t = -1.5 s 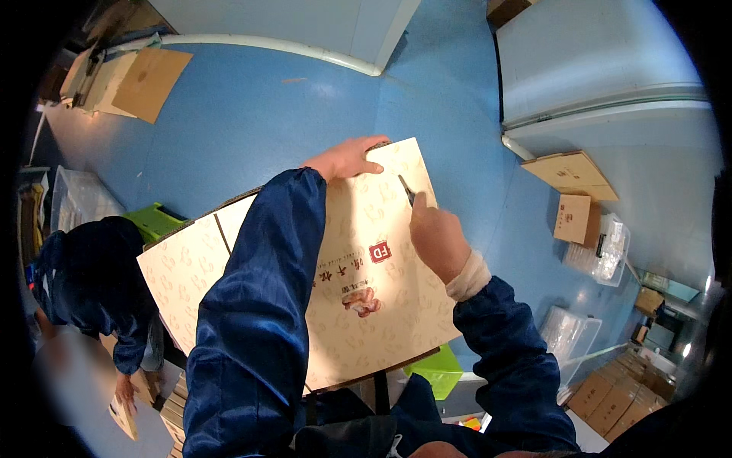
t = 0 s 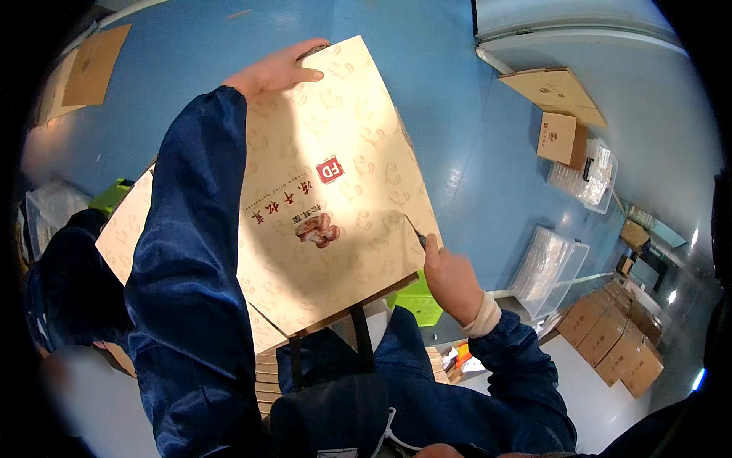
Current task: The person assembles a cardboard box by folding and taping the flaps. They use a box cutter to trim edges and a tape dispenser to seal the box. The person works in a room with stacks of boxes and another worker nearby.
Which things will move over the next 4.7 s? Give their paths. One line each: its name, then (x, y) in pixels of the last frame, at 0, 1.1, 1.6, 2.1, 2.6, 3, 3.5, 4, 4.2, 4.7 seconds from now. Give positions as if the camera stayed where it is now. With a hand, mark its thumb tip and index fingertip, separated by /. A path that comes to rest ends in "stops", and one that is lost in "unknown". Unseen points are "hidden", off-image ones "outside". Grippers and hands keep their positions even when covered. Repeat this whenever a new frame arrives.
flattened printed cardboard carton: (280, 206) (265, 213) (257, 233) (252, 227) (217, 245) (211, 249) (223, 246) (246, 230) (249, 227) (258, 221)
black box cutter with orange end: (421, 239) (376, 230) (345, 214) (338, 212) (125, 148) (135, 183) (225, 108) (405, 95) (417, 86) (406, 56)
left hand: (323, 78)/(328, 50) (323, 78)/(313, 44) (178, 154)/(158, 145) (136, 228)/(112, 233) (142, 220)/(122, 216) (144, 217)/(122, 198) (141, 226)/(124, 203) (138, 228)/(127, 204) (135, 228)/(124, 204) (133, 220)/(128, 200)
right hand: (433, 264)/(433, 241) (376, 239)/(369, 228) (348, 221)/(342, 215) (334, 215)/(332, 210) (133, 162)/(131, 140) (144, 195)/(143, 178) (227, 142)/(228, 103) (407, 116)/(423, 108) (399, 95)/(411, 94) (395, 78)/(406, 68)

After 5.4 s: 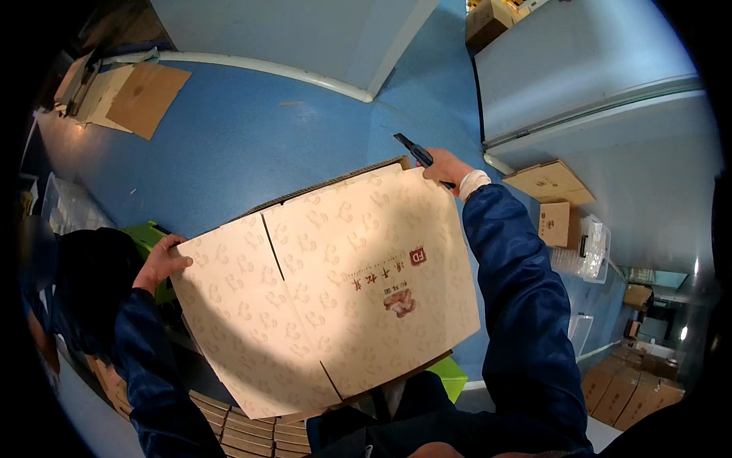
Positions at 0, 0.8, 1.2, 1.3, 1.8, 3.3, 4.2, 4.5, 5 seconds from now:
flattened printed cardboard carton: (334, 289) (336, 290) (335, 289) (334, 289) (335, 289) (311, 298) (306, 302) stops
black box cutter with orange end: (421, 156) (427, 153) (429, 154) (429, 156) (424, 153) (422, 149) (421, 146) (398, 156) (372, 247)
left hand: (190, 263)/(186, 244) (196, 260)/(194, 247) (195, 261)/(194, 248) (195, 260)/(194, 248) (196, 260)/(194, 247) (190, 265)/(186, 240) (196, 260)/(191, 242) (202, 255)/(196, 238) (208, 254)/(202, 235)
right hand: (426, 173)/(424, 165) (427, 166)/(426, 156) (425, 171)/(429, 162) (426, 172)/(428, 163) (423, 168)/(418, 160) (424, 165)/(422, 154) (430, 163)/(426, 150) (407, 177)/(401, 157) (373, 270)/(370, 255)

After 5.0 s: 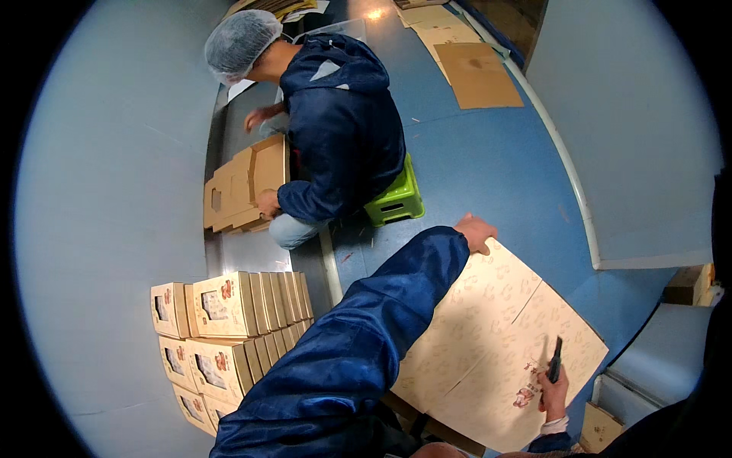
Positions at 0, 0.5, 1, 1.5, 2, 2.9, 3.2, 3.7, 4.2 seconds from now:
flattened printed cardboard carton: (498, 349) (493, 348) (494, 348) (490, 344) (496, 331) (523, 340) (522, 341) (525, 342) (505, 340)
black box cutter with orange end: (555, 364) hidden hidden hidden hidden (616, 317) (612, 326) (615, 327) (569, 309)
left hand: (485, 255)/(492, 241) (490, 256)/(497, 242) (488, 258)/(492, 245) (487, 258)/(494, 243) (491, 258)/(497, 238) (461, 245)/(464, 228) (463, 244)/(467, 226) (464, 245)/(466, 226) (474, 248)/(475, 232)
right hand: (541, 375)/(548, 366) outside (495, 441)/(486, 445) (504, 426)/(495, 432) (511, 430)/(503, 436) (606, 323)/(610, 328) (601, 330)/(602, 336) (604, 332)/(604, 332) (567, 309)/(561, 307)

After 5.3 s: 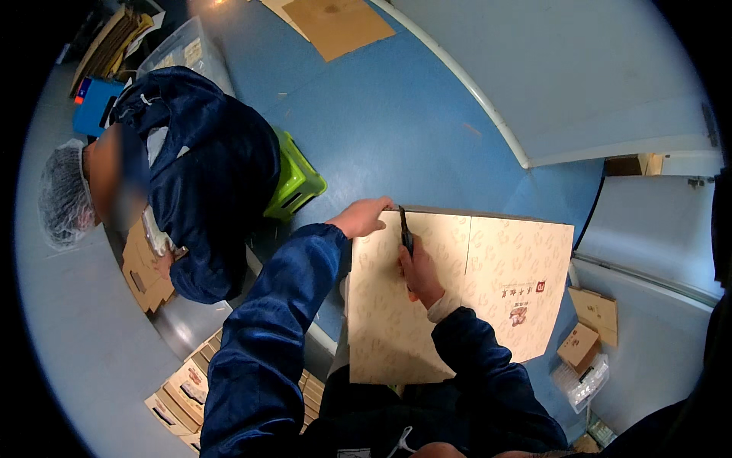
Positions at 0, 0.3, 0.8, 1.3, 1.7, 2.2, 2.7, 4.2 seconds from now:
black box cutter with orange end: (407, 240) (397, 246) (394, 243) (394, 239) (396, 240) (392, 268) (391, 304) (380, 385)
left hand: (381, 227)/(388, 208) (381, 226)/(389, 206) (381, 227)/(387, 209) (383, 226)/(390, 210) (385, 214)/(393, 209) (383, 215)/(392, 207) (383, 213)/(393, 206) (376, 210)/(387, 199)
right hand: (402, 249)/(405, 244) (395, 257)/(400, 243) (391, 254)/(397, 243) (394, 252)/(399, 245) (397, 249)/(402, 247) (393, 282)/(397, 276) (391, 316)/(396, 310) (385, 401)/(389, 397)

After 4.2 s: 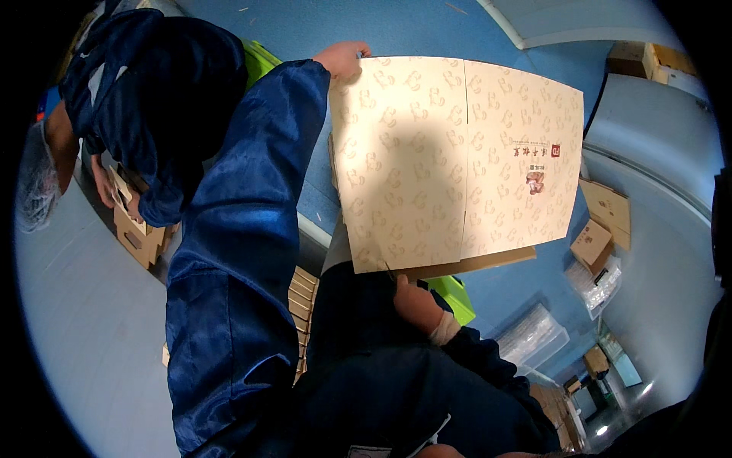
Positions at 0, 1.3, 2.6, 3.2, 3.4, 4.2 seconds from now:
black box cutter with orange end: (392, 276) (453, 253) hidden (380, 343) (374, 349) (371, 350)
left hand: (356, 70)/(366, 58) (447, 218)/(449, 211) (406, 309)/(405, 309) (392, 309)/(388, 311) (385, 321)/(384, 321) (424, 308)/(425, 312)
right hand: (400, 295)/(404, 289) (474, 209)/(468, 204) (456, 325)/(447, 319) (455, 317)/(450, 308) (450, 326)/(443, 319) (468, 309)/(467, 297)

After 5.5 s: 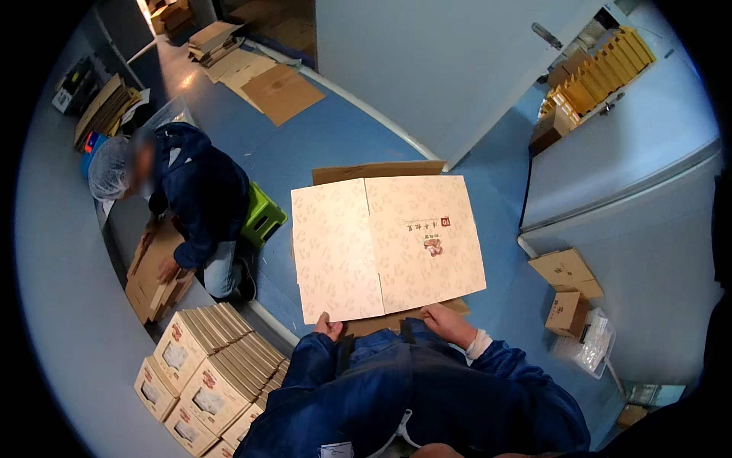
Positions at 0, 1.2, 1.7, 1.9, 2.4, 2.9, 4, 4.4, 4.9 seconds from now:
flattened printed cardboard carton: (387, 246) (566, 188) (526, 149) (471, 174) (410, 227) (373, 236) (398, 225) (397, 228) (403, 224)
left hand: (324, 311)/(331, 313) (389, 284)/(381, 270) (349, 249)/(354, 245) (344, 248)/(356, 246) (319, 268)/(315, 265) (292, 265)/(268, 255) (432, 245)/(426, 227) stops
right hand: (427, 320)/(424, 312) (655, 292)/(666, 269) (622, 272)/(629, 253) (581, 251)/(581, 237) (499, 270)/(495, 266) (462, 277)/(460, 280) (470, 234)/(467, 237) (470, 232)/(466, 231) (470, 235)/(468, 228)

